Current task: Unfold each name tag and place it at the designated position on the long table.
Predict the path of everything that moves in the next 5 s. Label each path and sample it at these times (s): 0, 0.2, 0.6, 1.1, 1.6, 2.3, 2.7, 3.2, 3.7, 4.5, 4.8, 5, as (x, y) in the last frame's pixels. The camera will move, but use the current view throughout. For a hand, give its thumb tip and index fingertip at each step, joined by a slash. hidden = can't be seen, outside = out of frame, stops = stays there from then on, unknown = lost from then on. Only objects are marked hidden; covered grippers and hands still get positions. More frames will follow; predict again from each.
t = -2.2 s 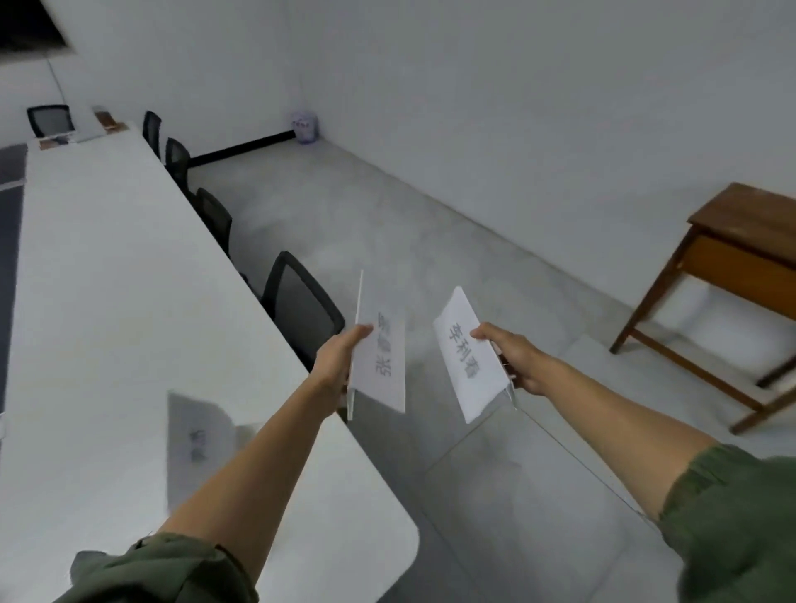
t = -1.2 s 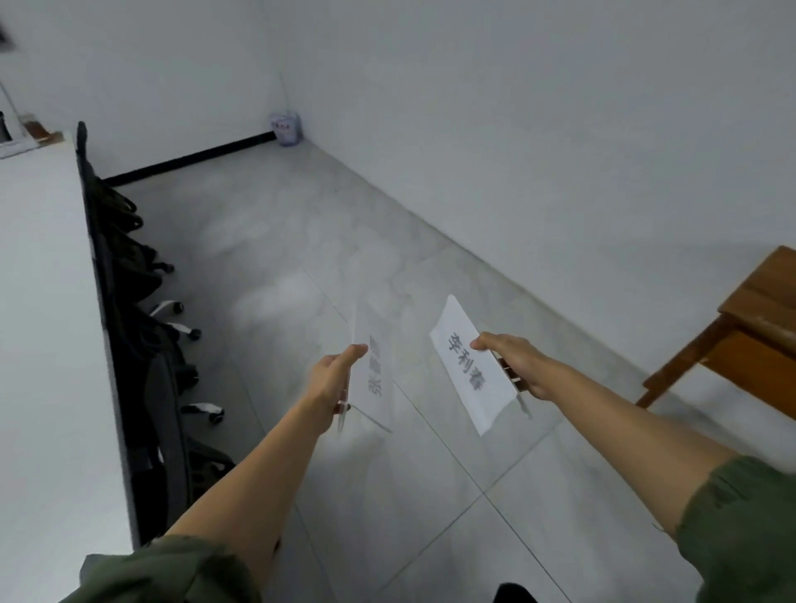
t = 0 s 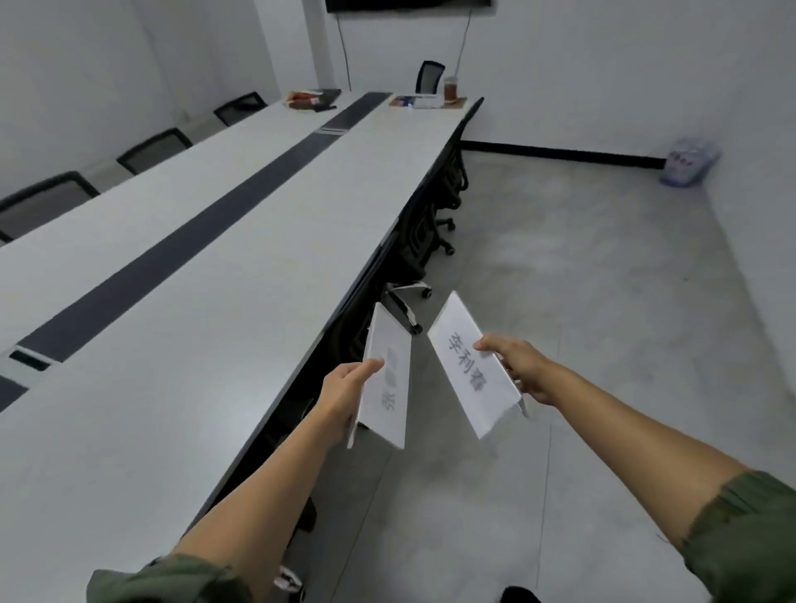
white name tag reading 张春源: (388, 377) (351, 334) (278, 322) (187, 339) (159, 351) (153, 351) (151, 342) (143, 352) (141, 364) (100, 418) (63, 454) (55, 460)
white name tag reading 李利春: (473, 363) (424, 321) (336, 279) (243, 286) (223, 296) (217, 298) (214, 292) stops
left hand: (384, 361)/(380, 380) (342, 320)/(340, 333) (263, 315)/(264, 333) (182, 338)/(169, 355) (158, 346)/(136, 367) (157, 351)/(134, 362) (149, 345)/(123, 359) (90, 450)/(77, 460) (76, 538)/(47, 549) (73, 542)/(37, 563) stops
right hand: (475, 347)/(472, 358) (420, 301)/(422, 313) (329, 257)/(330, 275) (235, 269)/(241, 282) (208, 282)/(214, 287) (208, 291)/(205, 287) (200, 287)/(196, 276) (166, 327)/(158, 323) (159, 353)/(128, 349) (88, 420)/(78, 408) (44, 456)/(45, 440) (34, 460)/(36, 445)

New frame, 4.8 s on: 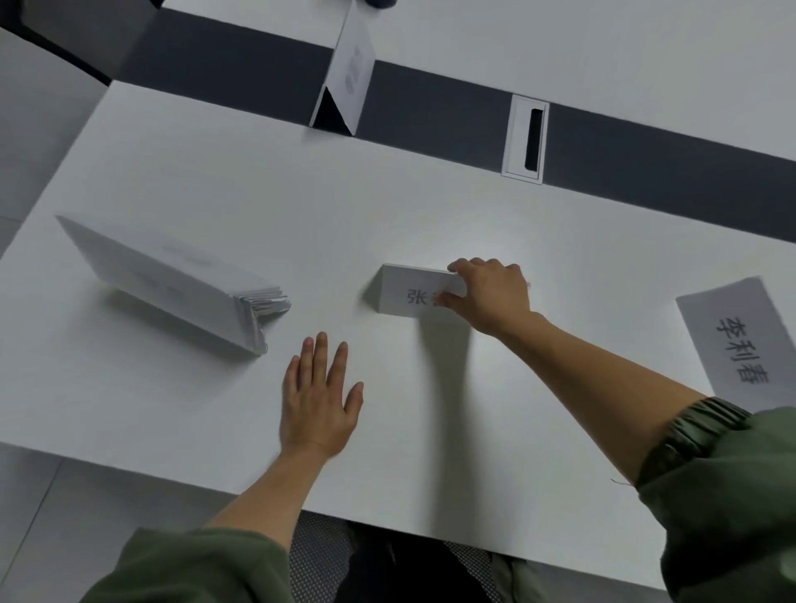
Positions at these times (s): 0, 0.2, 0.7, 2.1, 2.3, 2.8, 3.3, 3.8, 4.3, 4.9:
white name tag reading 李利春: (740, 346) (740, 346) (740, 346) (740, 346) (740, 346) (741, 349) (697, 326) (779, 362) outside outside
left hand: (354, 384)/(335, 346) (353, 384)/(334, 347) (353, 383)/(332, 347) outside/(768, 568) outside outside outside/(754, 343) outside outside outside
right hand: (437, 294)/(454, 269) (430, 284)/(446, 263) (427, 284)/(451, 244) outside outside outside outside outside stops

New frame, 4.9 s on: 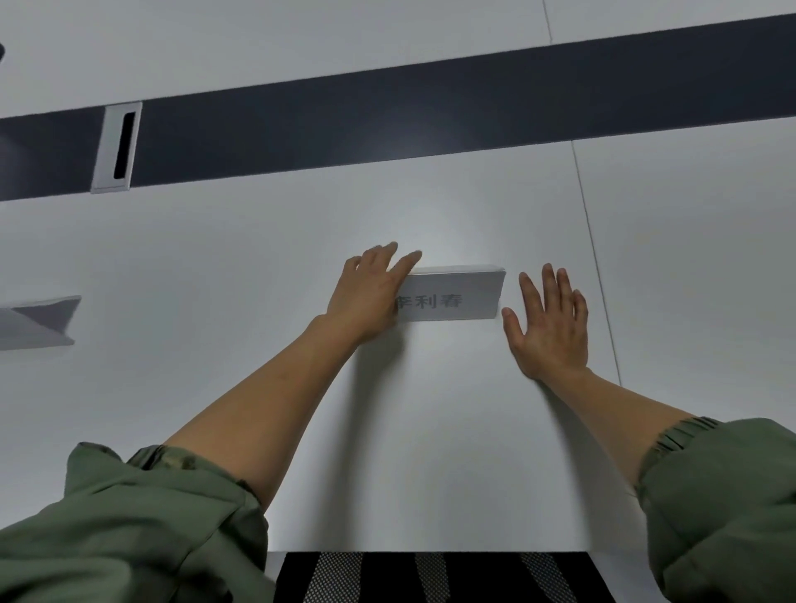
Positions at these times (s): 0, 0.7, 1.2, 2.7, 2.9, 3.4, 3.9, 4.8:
white name tag reading 李利春: (438, 296) (450, 272) stops
left hand: (392, 299)/(413, 248) (162, 516)/(169, 477) outside outside outside outside outside outside
right hand: (511, 311)/(531, 276) (459, 402)/(469, 399) outside/(143, 579) outside outside outside outside outside

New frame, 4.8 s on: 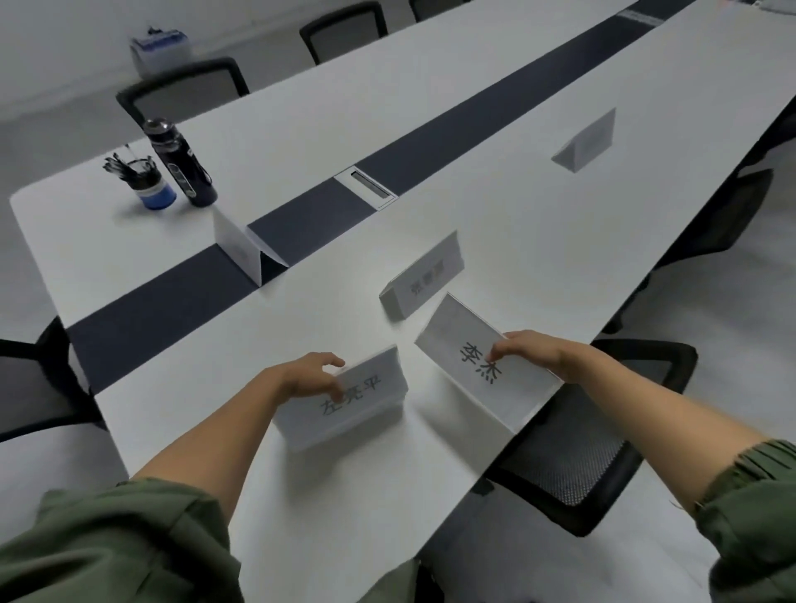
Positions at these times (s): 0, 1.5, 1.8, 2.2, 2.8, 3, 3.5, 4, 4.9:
white name tag reading 李杰: (485, 362) outside outside outside outside outside outside outside (777, 20)
white name tag reading 左亮平: (346, 397) outside outside outside outside outside outside outside (764, 38)
left hand: (342, 400)/(344, 366) outside outside outside outside outside outside outside (775, 25)/(742, 41)
right hand: (491, 360)/(486, 363) outside outside outside outside outside outside outside (781, 9)/(771, 22)

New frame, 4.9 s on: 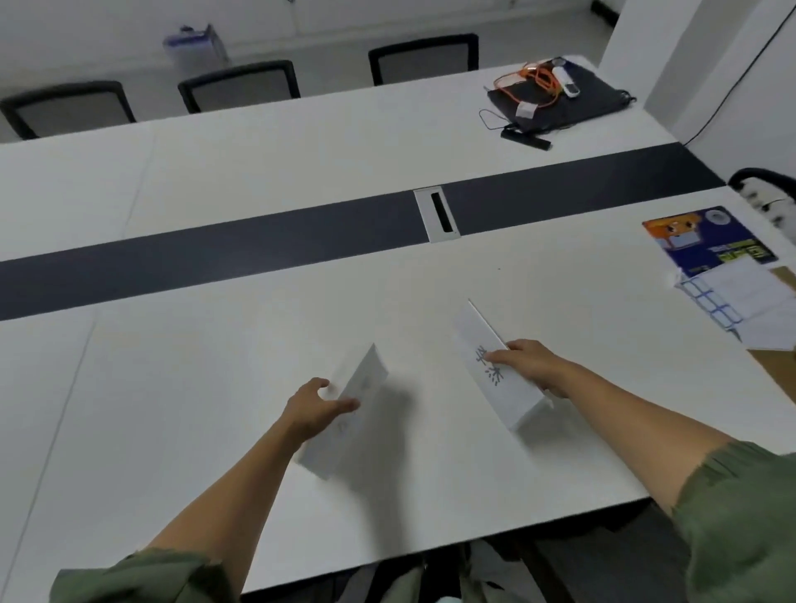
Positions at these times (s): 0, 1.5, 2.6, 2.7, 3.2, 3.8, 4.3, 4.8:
white name tag reading 李杰: (498, 367) (475, 344) stops
white name tag reading 左亮平: (345, 410) (341, 383) (234, 377) (220, 378) (206, 371) (217, 365) stops
left hand: (360, 402)/(329, 384) (276, 405)/(267, 399) (149, 459)/(135, 440) (149, 461)/(134, 442) (152, 461)/(138, 444) (149, 466)/(139, 450) (320, 410)/(321, 397) (439, 381)/(437, 352)
right hand: (481, 357)/(492, 362) (413, 319)/(410, 294) (238, 365)/(246, 349) (223, 367)/(232, 351) (203, 361)/(216, 344) (258, 366)/(270, 343) (458, 379)/(463, 361) (620, 392)/(623, 374)

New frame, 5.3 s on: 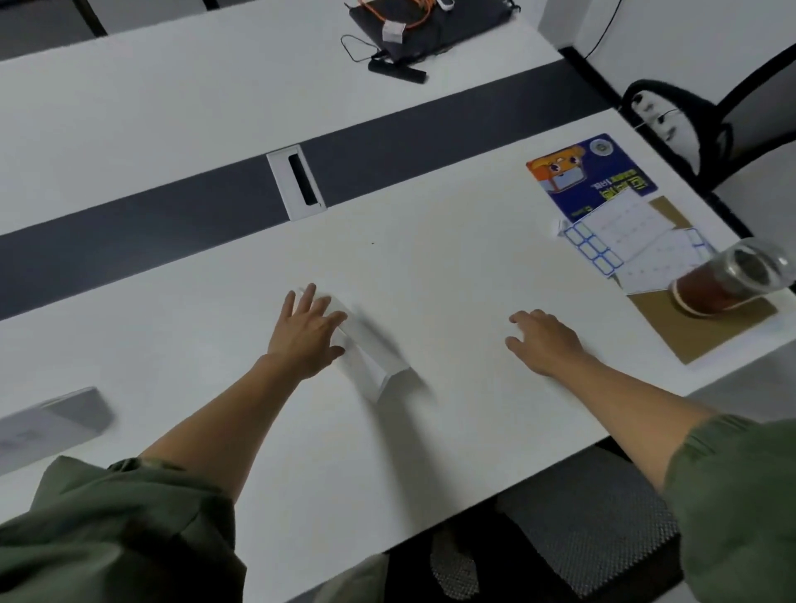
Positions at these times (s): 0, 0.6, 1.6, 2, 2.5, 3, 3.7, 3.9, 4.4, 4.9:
white name tag reading 李杰: (356, 346) (413, 321) (417, 293) (417, 293) (417, 293) hidden hidden hidden hidden hidden
left hand: (347, 344)/(347, 308) (409, 317)/(380, 313) (396, 331)/(378, 316) (311, 477)/(294, 468) outside unknown
right hand: (509, 337)/(515, 319) (508, 314)/(509, 287) (508, 315)/(509, 286) (467, 348)/(468, 345) outside outside unknown

